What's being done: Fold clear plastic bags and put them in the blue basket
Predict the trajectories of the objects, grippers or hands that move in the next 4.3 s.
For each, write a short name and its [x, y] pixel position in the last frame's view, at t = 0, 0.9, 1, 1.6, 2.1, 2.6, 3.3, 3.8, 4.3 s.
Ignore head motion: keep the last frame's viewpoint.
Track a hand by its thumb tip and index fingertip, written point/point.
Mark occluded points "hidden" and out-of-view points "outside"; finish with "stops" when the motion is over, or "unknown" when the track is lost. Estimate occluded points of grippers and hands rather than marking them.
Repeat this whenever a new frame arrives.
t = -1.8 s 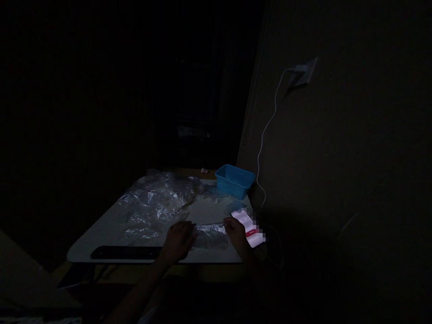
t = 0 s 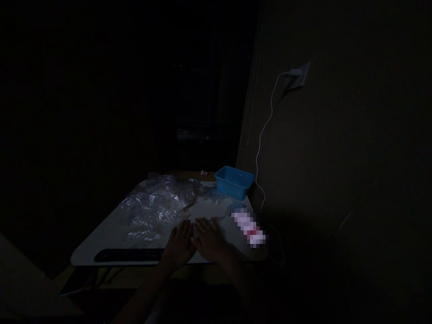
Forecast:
clear plastic bag: [203, 230] [206, 231] [206, 231] [206, 234] [210, 237] [208, 234] [208, 229] stops
left hand: [193, 242]/[194, 225] [196, 241]/[194, 225] [196, 241]/[193, 225] [196, 243]/[197, 224] [197, 242]/[198, 224] [193, 225]/[196, 222] [206, 221]/[202, 228] stops

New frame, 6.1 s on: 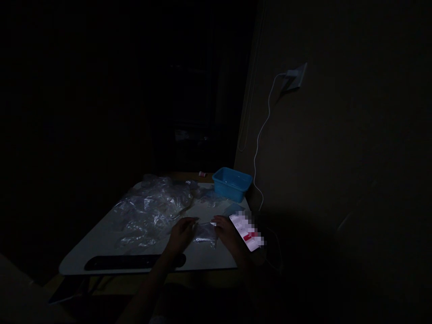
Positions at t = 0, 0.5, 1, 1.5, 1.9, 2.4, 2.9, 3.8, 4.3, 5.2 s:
left hand: [195, 223]/[196, 220] [202, 233]/[207, 224] [200, 234]/[206, 224] [200, 233]/[204, 223] [199, 233]/[204, 223] [194, 235]/[203, 223] [192, 236]/[202, 224] [194, 233]/[201, 225] [204, 235]/[207, 223] [205, 236]/[207, 226]
right hand: [216, 229]/[213, 218] [218, 231]/[211, 221] [219, 232]/[211, 223] [221, 235]/[213, 223] [225, 233]/[217, 222] [217, 234]/[214, 227] [214, 233]/[214, 228] [199, 241]/[202, 224] [197, 246]/[201, 223] [197, 246]/[203, 224]

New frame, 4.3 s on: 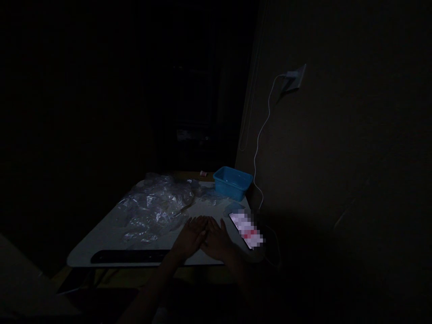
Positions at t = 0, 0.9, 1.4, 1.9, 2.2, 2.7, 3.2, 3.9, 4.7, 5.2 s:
left hand: [204, 231]/[208, 220] [205, 233]/[207, 223] [204, 233]/[207, 223] [197, 229]/[197, 218] [196, 230]/[200, 217] [196, 231]/[200, 220] [197, 230]/[199, 218] [210, 230]/[210, 222] [197, 231]/[201, 219] [199, 228]/[200, 217]

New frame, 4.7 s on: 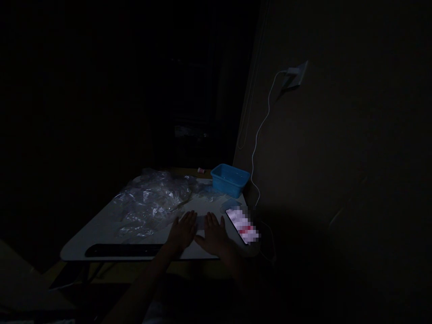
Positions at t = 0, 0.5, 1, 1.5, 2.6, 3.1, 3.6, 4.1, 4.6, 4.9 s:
left hand: [194, 226]/[198, 215] [196, 223]/[197, 213] [205, 227]/[208, 218] [201, 228]/[206, 218] [196, 225]/[199, 214] [192, 224]/[192, 214] [201, 228]/[204, 218] [206, 229]/[209, 219] [202, 227]/[207, 218] [196, 224]/[200, 213]
right hand: [194, 236]/[204, 216] [194, 236]/[204, 216] [196, 237]/[201, 215] [197, 238]/[202, 216] [205, 235]/[211, 216] [197, 234]/[204, 216] stops

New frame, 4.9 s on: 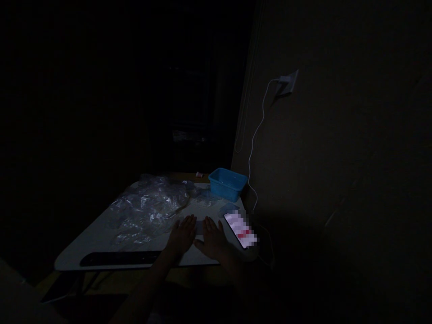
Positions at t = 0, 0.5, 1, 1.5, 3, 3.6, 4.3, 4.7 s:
clear plastic bag: [200, 228] [202, 227] [202, 229] [203, 227] [216, 199] [211, 238] [219, 195] [217, 197]
blue plastic basket: [227, 184] [227, 184] [227, 184] [227, 184] [210, 187] [200, 220] stops
clear plastic bag: hidden hidden hidden hidden [206, 186] [197, 217] [199, 217] [187, 203]
left hand: [195, 229]/[198, 218] [194, 229]/[197, 218] [194, 230]/[198, 218] [192, 225]/[195, 213] [179, 187]/[182, 189] [179, 213]/[182, 205] [195, 204]/[194, 196] unknown
right hand: [193, 241]/[203, 221] [207, 230]/[206, 216] [206, 229]/[206, 225] [205, 223]/[204, 223] [226, 196]/[222, 200] [220, 233]/[218, 235] [223, 193]/[226, 197] [224, 195]/[225, 198]

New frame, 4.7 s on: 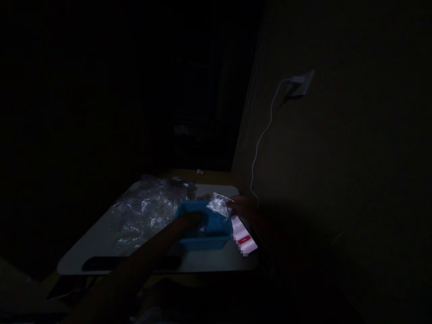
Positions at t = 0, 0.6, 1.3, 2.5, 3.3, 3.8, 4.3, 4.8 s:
clear plastic bag: [219, 204] [212, 202] [198, 216] [198, 222] [203, 222] hidden hidden hidden
blue plastic basket: [204, 225] [204, 225] [204, 225] [203, 224] [203, 222] [226, 184] stops
clear plastic bag: [189, 209] [172, 188] [175, 190] hidden hidden hidden hidden hidden
clear plastic bag: [206, 215] [206, 215] [206, 215] [206, 215] [206, 215] [206, 215] [206, 215] [205, 194]
right hand: [226, 203]/[228, 206] [218, 200]/[219, 203] [204, 212]/[204, 213] [202, 219]/[199, 220] [217, 234]/[217, 233] [231, 196]/[232, 197] [231, 194]/[231, 195] [218, 203]/[213, 194]

